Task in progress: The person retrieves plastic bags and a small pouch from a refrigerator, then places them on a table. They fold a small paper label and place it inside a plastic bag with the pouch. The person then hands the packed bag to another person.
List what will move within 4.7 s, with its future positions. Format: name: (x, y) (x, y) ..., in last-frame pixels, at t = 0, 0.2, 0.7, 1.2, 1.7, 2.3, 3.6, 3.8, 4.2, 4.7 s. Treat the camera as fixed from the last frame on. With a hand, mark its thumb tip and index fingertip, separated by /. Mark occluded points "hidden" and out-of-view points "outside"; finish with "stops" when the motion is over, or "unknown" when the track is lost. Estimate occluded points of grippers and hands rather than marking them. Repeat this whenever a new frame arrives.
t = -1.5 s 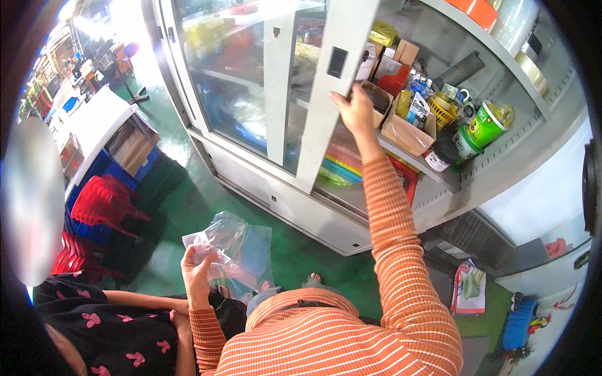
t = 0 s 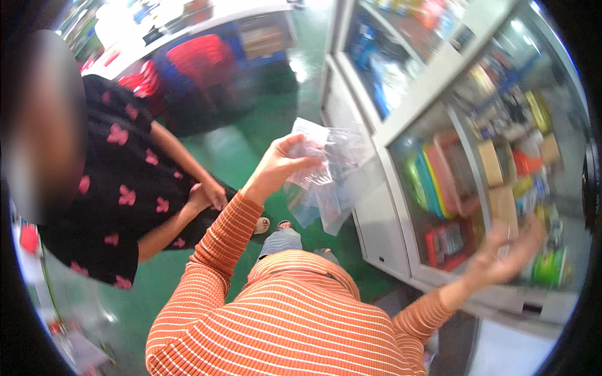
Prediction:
clear plastic bag: (334, 177) (306, 171) (242, 90) (200, 77) (105, 138) (61, 166) (48, 148) (49, 146) stops
white printed label: (310, 150) (272, 146) (212, 97) (173, 87) (89, 163) (57, 193) (47, 163) (49, 161) (50, 164) (49, 155)
left hand: (323, 160)/(324, 146) (289, 155)/(287, 137) (213, 87)/(224, 93) (174, 80)/(175, 89) (88, 155)/(92, 162) (55, 189)/(60, 192) (46, 161)/(48, 162) (48, 158)/(50, 159) (50, 162)/(51, 164) (49, 154)/(49, 153)
right hand: (502, 230)/(532, 232) (339, 155)/(343, 126) (259, 79)/(260, 80) (215, 64)/(214, 65) (128, 99)/(129, 99) (65, 138)/(65, 139) (53, 131)/(52, 130) (53, 129)/(52, 128) (54, 137)/(53, 136) (53, 149)/(52, 143)

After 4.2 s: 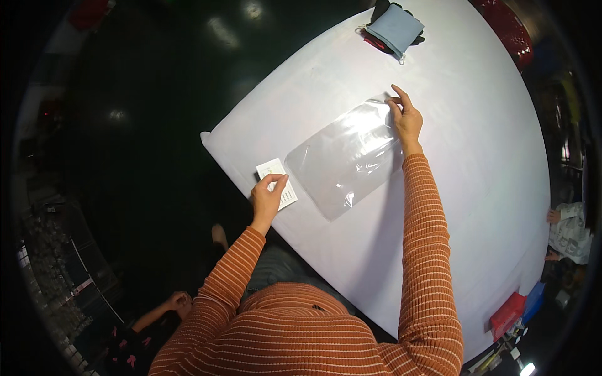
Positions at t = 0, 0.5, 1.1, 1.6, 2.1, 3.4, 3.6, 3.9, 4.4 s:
clear plastic bag: (346, 156) (355, 146) (356, 177) (354, 209) stops
clear plastic bag: hidden (342, 127) (272, 155) stops
white printed label: (277, 183) (307, 134) (329, 169) (345, 214) (345, 233) (291, 199) (268, 190) (261, 213) (262, 219)
white printed label: hidden hidden hidden hidden hidden (301, 222) (299, 192) (277, 155) (268, 149)
blue-grey fabric pouch: (394, 28) (394, 28) (394, 28) (364, 45) (318, 112) stops
left hand: (282, 176)/(281, 179) (311, 132)/(315, 130) (331, 172)/(337, 171) (345, 222)/(351, 221) (342, 241)/(349, 240) (297, 206)/(287, 175) (275, 193)/(270, 177) (263, 210)/(261, 201) (263, 217)/(256, 197)
right hand: (391, 101)/(394, 87) (343, 137)/(363, 109) (366, 183)/(389, 159) (376, 46)/(384, 50) (351, 121)/(352, 111) (338, 209)/(340, 206) (334, 194)/(337, 194) (301, 161)/(304, 161) (306, 162)/(306, 159)

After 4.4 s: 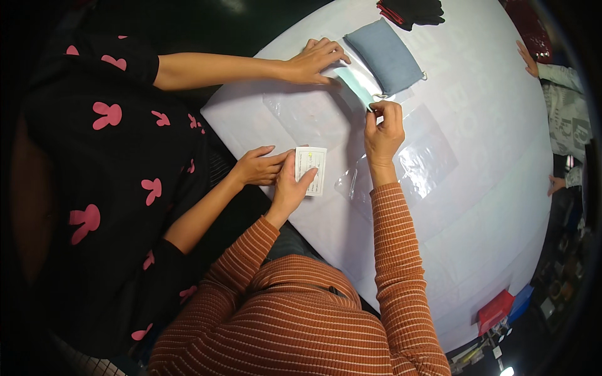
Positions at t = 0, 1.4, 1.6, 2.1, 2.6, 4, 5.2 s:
clear plastic bag: (315, 103) (315, 103) (315, 103) (315, 103) (336, 106) (397, 198) (397, 198)
white printed label: (310, 171) (369, 209) (395, 222) (406, 234) (405, 229) (429, 244) (427, 258)
white printed label: (356, 86) (165, 166) stops
left hand: (312, 169)/(305, 145) (369, 211)/(371, 193) (383, 232)/(380, 207) (388, 225)/(397, 208) (324, 114)/(338, 97) (403, 245)/(421, 238) (407, 264)/(418, 261)
right hand: (371, 111)/(373, 107) (384, 236)/(383, 226) (401, 246)/(395, 240) (425, 244)/(427, 234) (422, 237)/(421, 234) (418, 254)/(417, 247) (415, 267)/(413, 262)

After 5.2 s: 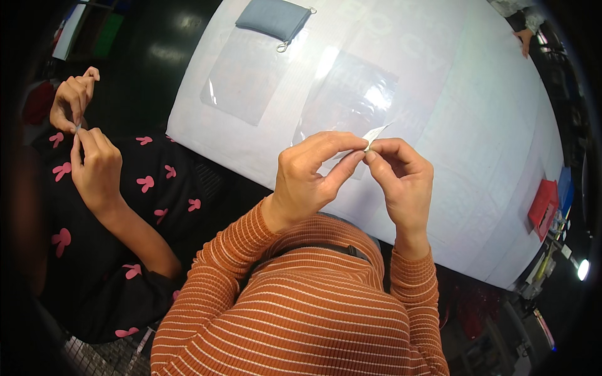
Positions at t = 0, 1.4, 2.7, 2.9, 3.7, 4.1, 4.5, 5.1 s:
white printed label: (375, 134) (375, 131) (383, 136) (383, 136) (383, 134) (378, 130) (382, 129) (317, 112)
left hand: (355, 154)/(363, 141) (354, 149)/(361, 138) (357, 147)/(364, 141) (359, 150)/(363, 141) (358, 149)/(362, 141) (359, 149)/(363, 139) (359, 150)/(366, 139) (303, 128)/(306, 124)
right hand: (370, 154)/(366, 151) (369, 152)/(367, 147) (369, 151)/(365, 147) (369, 152)/(366, 148) (369, 151)/(365, 147) (373, 150)/(370, 147) (373, 152)/(370, 147) (316, 123)/(312, 128)

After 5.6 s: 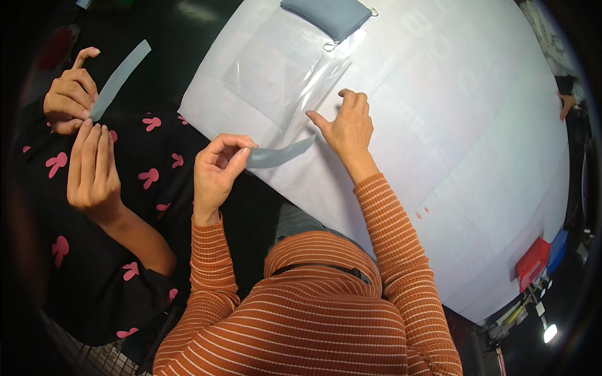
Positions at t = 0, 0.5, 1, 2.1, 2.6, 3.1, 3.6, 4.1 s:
clear plastic bag: (312, 94) (206, 43) (209, 53) (386, 173) (379, 176) (387, 226) (407, 190) (406, 143)
white printed label: (280, 154) (235, 125) (230, 128) (336, 202) (348, 206) (305, 222) (398, 197) (378, 136)
left hand: (248, 150)/(249, 145) (234, 101)/(239, 93) (240, 104)/(244, 103) (355, 191)/(355, 193) (358, 199)/(359, 200) (347, 206)/(349, 209) (382, 175)/(385, 176) (360, 136)/(363, 140)
right hand: (317, 115)/(340, 98) (225, 45)/(219, 26) (233, 35)/(230, 33) (388, 176)/(390, 162) (375, 129)/(379, 112) (421, 206)/(420, 217) (431, 192)/(430, 178) (366, 74)/(376, 44)

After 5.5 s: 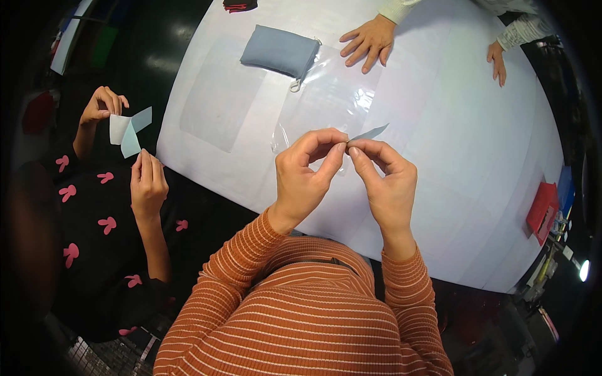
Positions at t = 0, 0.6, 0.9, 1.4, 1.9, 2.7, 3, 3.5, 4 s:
white printed label: (369, 134) (355, 132) (354, 130) (360, 138) (349, 141) (292, 153) (263, 149) (299, 147) (311, 147)
light blue label backing paper: hidden hidden hidden hidden hidden (312, 171) (332, 186) (287, 230) (287, 230)
left hand: (338, 147)/(341, 136) (335, 157)/(339, 145) (337, 157)/(342, 146) (341, 160)/(343, 149) (335, 161)/(335, 153) (274, 136)/(275, 139) (254, 135)/(256, 138) (284, 141)/(289, 143) (276, 136)/(282, 128)
right hand: (353, 151)/(352, 145) (351, 157)/(349, 152) (353, 158)/(353, 153) (353, 160)/(356, 156) (346, 162)/(349, 160) (342, 172)/(344, 172) (360, 182)/(363, 181) (298, 168)/(306, 165) (340, 155)/(346, 155)

